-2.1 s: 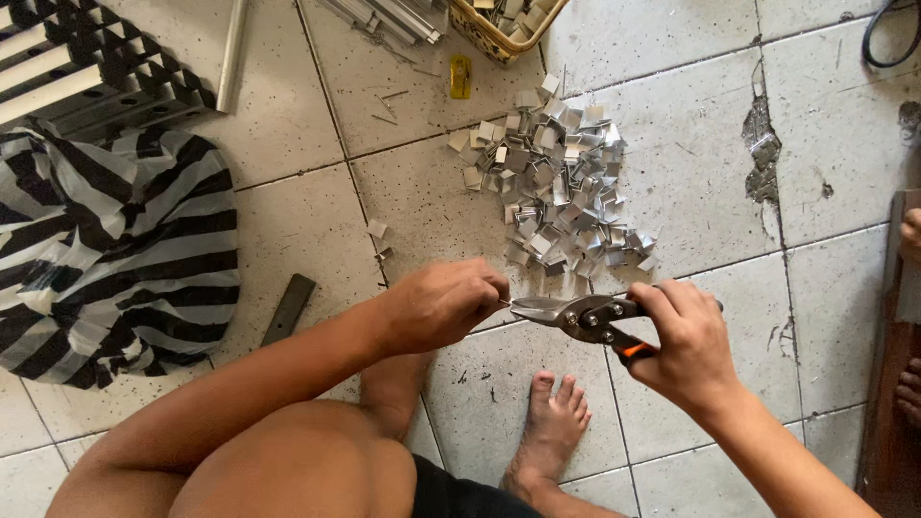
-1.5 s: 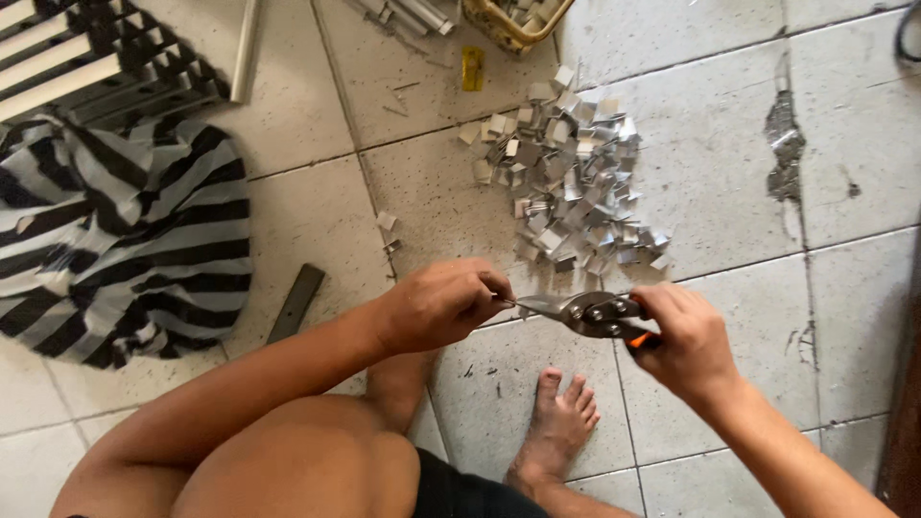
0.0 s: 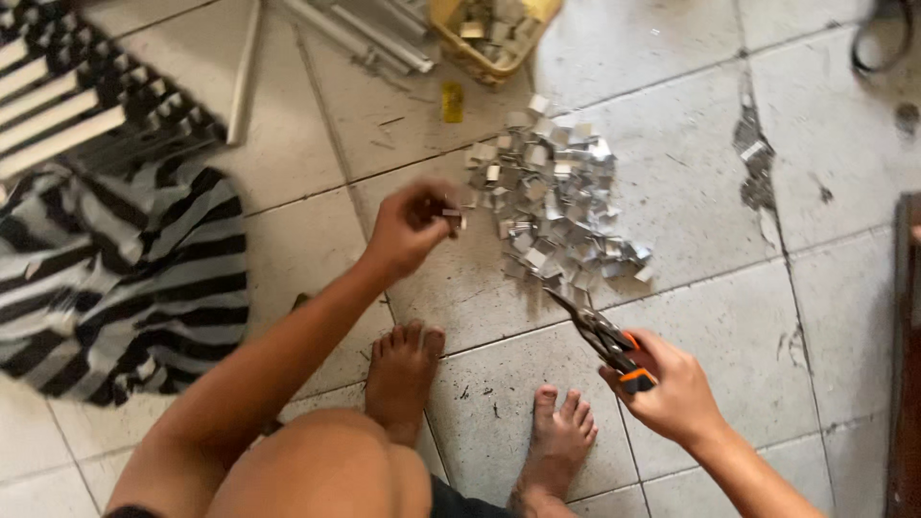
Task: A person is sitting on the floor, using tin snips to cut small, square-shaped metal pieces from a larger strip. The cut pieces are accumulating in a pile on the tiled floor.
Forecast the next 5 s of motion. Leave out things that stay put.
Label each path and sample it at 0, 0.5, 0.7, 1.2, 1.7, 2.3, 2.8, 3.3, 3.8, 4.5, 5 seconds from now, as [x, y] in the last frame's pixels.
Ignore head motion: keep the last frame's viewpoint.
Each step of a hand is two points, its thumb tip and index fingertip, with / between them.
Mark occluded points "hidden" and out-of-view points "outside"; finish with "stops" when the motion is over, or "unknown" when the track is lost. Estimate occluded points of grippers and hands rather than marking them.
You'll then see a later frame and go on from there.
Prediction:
tin snips with orange and black handles: [599, 334] [584, 332] [589, 336] [593, 341] [609, 332] [609, 331] [620, 331] [617, 348] [622, 299] [604, 313] [608, 322]
small square metal piece: [455, 217] [521, 303] [521, 308] [527, 331] [527, 337] [520, 310] [518, 313] [517, 346] [432, 261] [384, 243] hidden
left hand: [448, 221]/[457, 197] [528, 308]/[524, 296] [531, 313]/[524, 302] [540, 330]/[527, 323] [537, 333]/[528, 328] [519, 322]/[504, 321] [515, 326]/[499, 327] [513, 344]/[494, 337] [428, 241]/[438, 236] [395, 239]/[394, 226] [469, 218]/[468, 191]
right hand: [603, 372]/[618, 346] [590, 372]/[625, 310] [594, 372]/[630, 304] [601, 354]/[628, 310] [626, 329]/[629, 319] [657, 364]/[670, 310] [675, 345]/[691, 313] [676, 353]/[662, 322] [617, 342]/[641, 320] [601, 360]/[615, 326] [617, 363]/[635, 323]

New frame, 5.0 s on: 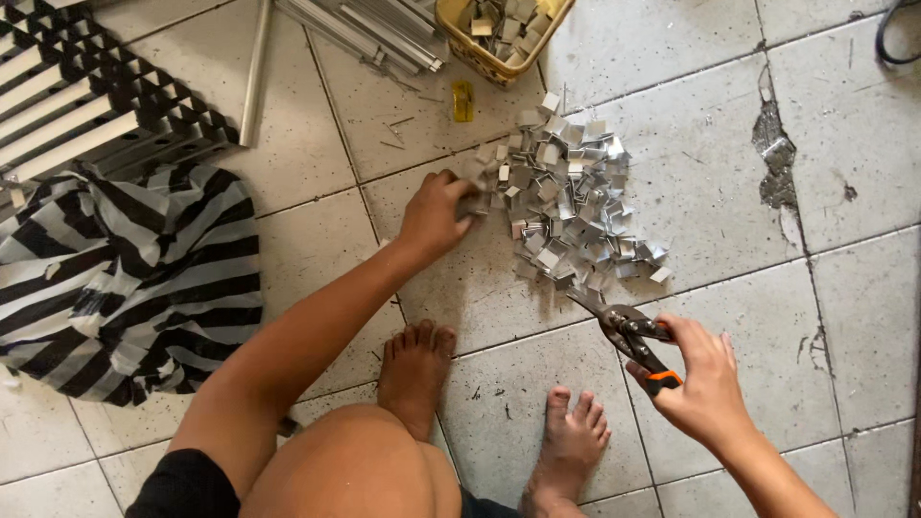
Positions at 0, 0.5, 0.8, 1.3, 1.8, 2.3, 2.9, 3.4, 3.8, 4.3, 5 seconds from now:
tin snips with orange and black handles: [623, 325] [604, 323] [607, 323] [610, 351] [609, 356] [660, 335] [614, 411] [622, 381] [595, 341] [596, 349] [588, 326]
small square metal piece: [476, 203] [476, 224] [525, 272] [566, 344] [572, 371] [539, 353] [561, 472] [521, 422] [374, 261] hidden hidden
small square metal piece: hidden hidden hidden hidden hidden hidden hidden hidden hidden [455, 186] [513, 300]
left hand: [481, 219]/[480, 191] [473, 229]/[475, 208] [516, 280]/[518, 270] [571, 342]/[567, 337] [576, 361]/[570, 358] [536, 364]/[517, 360] [542, 480]/[539, 462] [512, 420]/[481, 420] [370, 259]/[368, 245] [459, 197]/[454, 166] [510, 308]/[508, 294]
right hand: [633, 367]/[652, 326] [620, 366]/[642, 314] [616, 370]/[644, 311] [605, 377]/[627, 331] [614, 364]/[631, 333] [636, 358]/[662, 325] [643, 417]/[611, 366] [641, 375]/[627, 368] [657, 375]/[637, 340] [638, 387]/[626, 327] [619, 363]/[625, 293]

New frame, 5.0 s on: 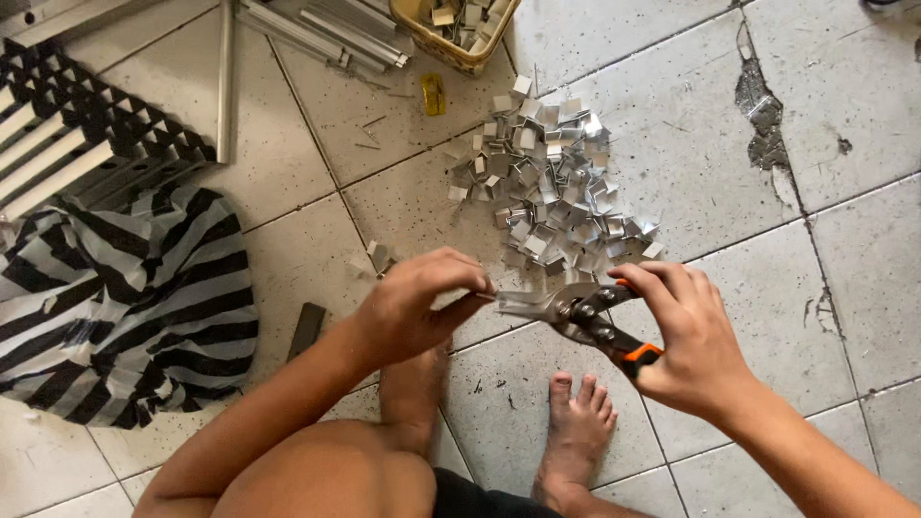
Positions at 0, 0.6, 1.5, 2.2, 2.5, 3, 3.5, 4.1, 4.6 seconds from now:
tin snips with orange and black handles: [578, 311] [586, 325] [590, 326] [588, 325] [581, 330] [590, 317] [594, 327] [594, 327] [585, 312]
small square metal piece: [489, 294] [490, 320] [487, 332] [481, 328] [480, 330] [456, 293] [368, 259] hidden hidden
small square metal piece: hidden hidden hidden hidden hidden hidden hidden [454, 200] [487, 269]
left hand: [489, 302]/[482, 287] [486, 331]/[460, 311] [483, 345]/[461, 324] [481, 342]/[458, 328] [480, 346]/[459, 335] [457, 300]/[435, 277] [360, 269]/[358, 256] [449, 221]/[448, 211] [491, 270]/[496, 261]
right hand: [613, 346]/[612, 274] [632, 329]/[638, 294] [653, 342]/[638, 287] [649, 329]/[640, 297] [630, 336]/[632, 305] [669, 310]/[651, 303] [653, 352]/[639, 306] [659, 364]/[638, 313] [623, 346]/[623, 292]

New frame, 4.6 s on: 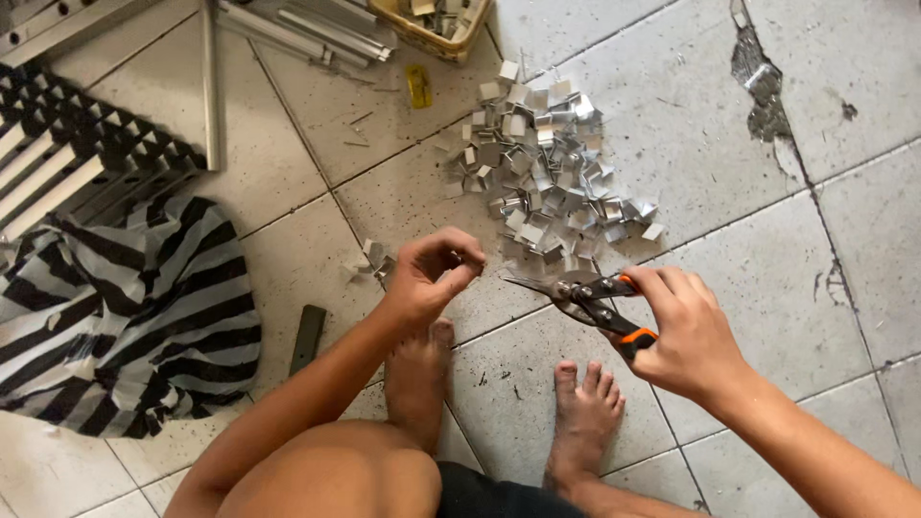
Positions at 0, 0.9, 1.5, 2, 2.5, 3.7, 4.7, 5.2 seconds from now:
tin snips with orange and black handles: [581, 301] [589, 312] [589, 310] [609, 287] [596, 289] [587, 306] [591, 290] [603, 299]
small square metal piece: [476, 263] [497, 319] [491, 324] hidden hidden hidden hidden hidden
small square metal piece: hidden hidden hidden hidden [465, 224] [485, 305] [429, 279] hidden
left hand: [480, 264]/[484, 254] [503, 318]/[488, 310] [494, 322]/[480, 320] [416, 234]/[408, 222] [456, 226]/[463, 219] [487, 299]/[475, 312] [426, 283]/[432, 277] [423, 141]/[427, 117]
right hand: [622, 333]/[619, 278] [624, 309]/[627, 288] [620, 302]/[620, 288] [659, 325]/[648, 263] [656, 333]/[635, 281] [636, 313]/[625, 289] [619, 303]/[618, 290] [634, 329]/[636, 305]

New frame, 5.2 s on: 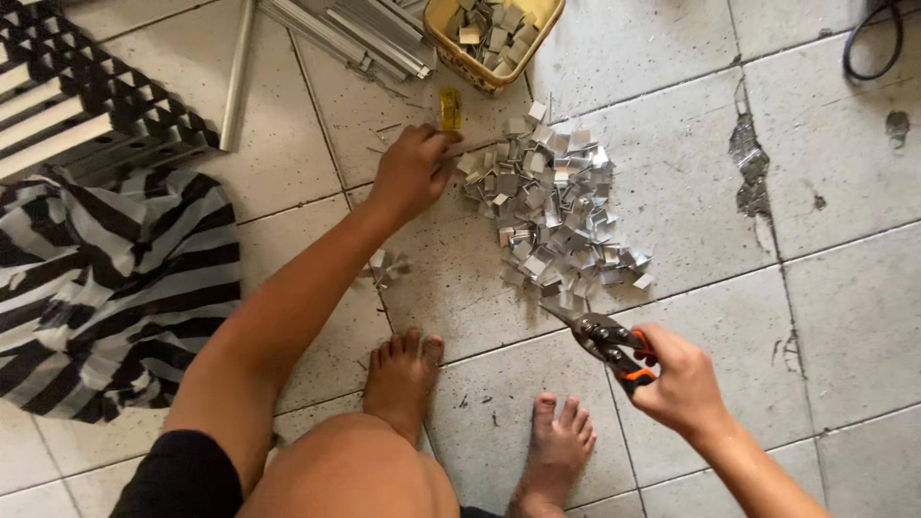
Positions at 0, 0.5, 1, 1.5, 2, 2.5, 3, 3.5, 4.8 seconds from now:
tin snips with orange and black handles: [600, 337] [604, 325] [595, 327] [594, 350] [597, 349] [604, 332] [631, 308] [630, 315] [586, 337]
small square metal piece: hidden [442, 182] [525, 288] [542, 332] [529, 325] [494, 319] hidden hidden hidden
small square metal piece: hidden hidden hidden hidden hidden hidden hidden [459, 191] [526, 322]
left hand: [453, 160]/[461, 139] [447, 200]/[447, 186] [521, 298]/[517, 263] [543, 328]/[538, 319] [531, 316]/[523, 314] [494, 319]/[495, 314] [451, 193]/[446, 186] [451, 192]/[452, 182] [528, 316]/[525, 321]
right hand: [625, 368]/[630, 346] [624, 352]/[635, 332] [600, 364]/[630, 316] [604, 365]/[625, 340] [621, 363]/[637, 336] [610, 349]/[626, 334] [625, 347]/[647, 335] [626, 350]/[649, 339] [610, 357]/[627, 323]

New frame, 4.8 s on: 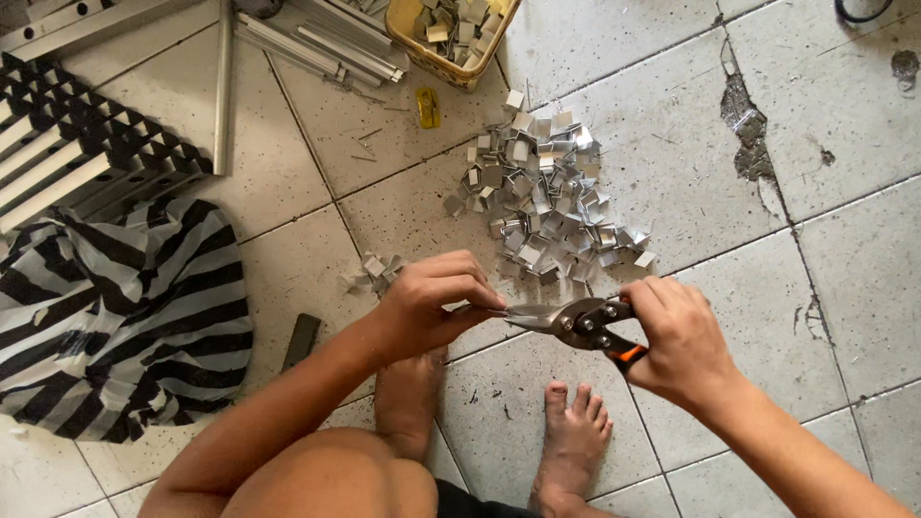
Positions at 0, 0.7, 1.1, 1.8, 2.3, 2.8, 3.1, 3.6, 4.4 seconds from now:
tin snips with orange and black handles: [581, 322] [572, 319] [588, 312] [573, 309] [577, 326] [590, 319] [582, 316] [597, 298] [612, 292]
small square metal piece: [502, 311] [439, 299] hidden hidden hidden hidden hidden hidden hidden
small square metal piece: [453, 206] [453, 206] [453, 206] [493, 284] [491, 316] [489, 312] [486, 312] [414, 280] hidden
left hand: [504, 305]/[500, 310] [438, 303]/[443, 302] [423, 234]/[426, 216] [485, 289]/[494, 283] [489, 311]/[492, 314] [482, 305]/[484, 308] [482, 306]/[482, 308] [413, 283]/[410, 278] [501, 278]/[505, 263]
right hand: [608, 340]/[622, 304] [615, 335]/[617, 309] [617, 344]/[634, 314] [598, 351]/[616, 295] [607, 343]/[619, 304] [632, 317]/[636, 296] [625, 338]/[631, 289] [625, 322]/[638, 308] [620, 331]/[649, 303]

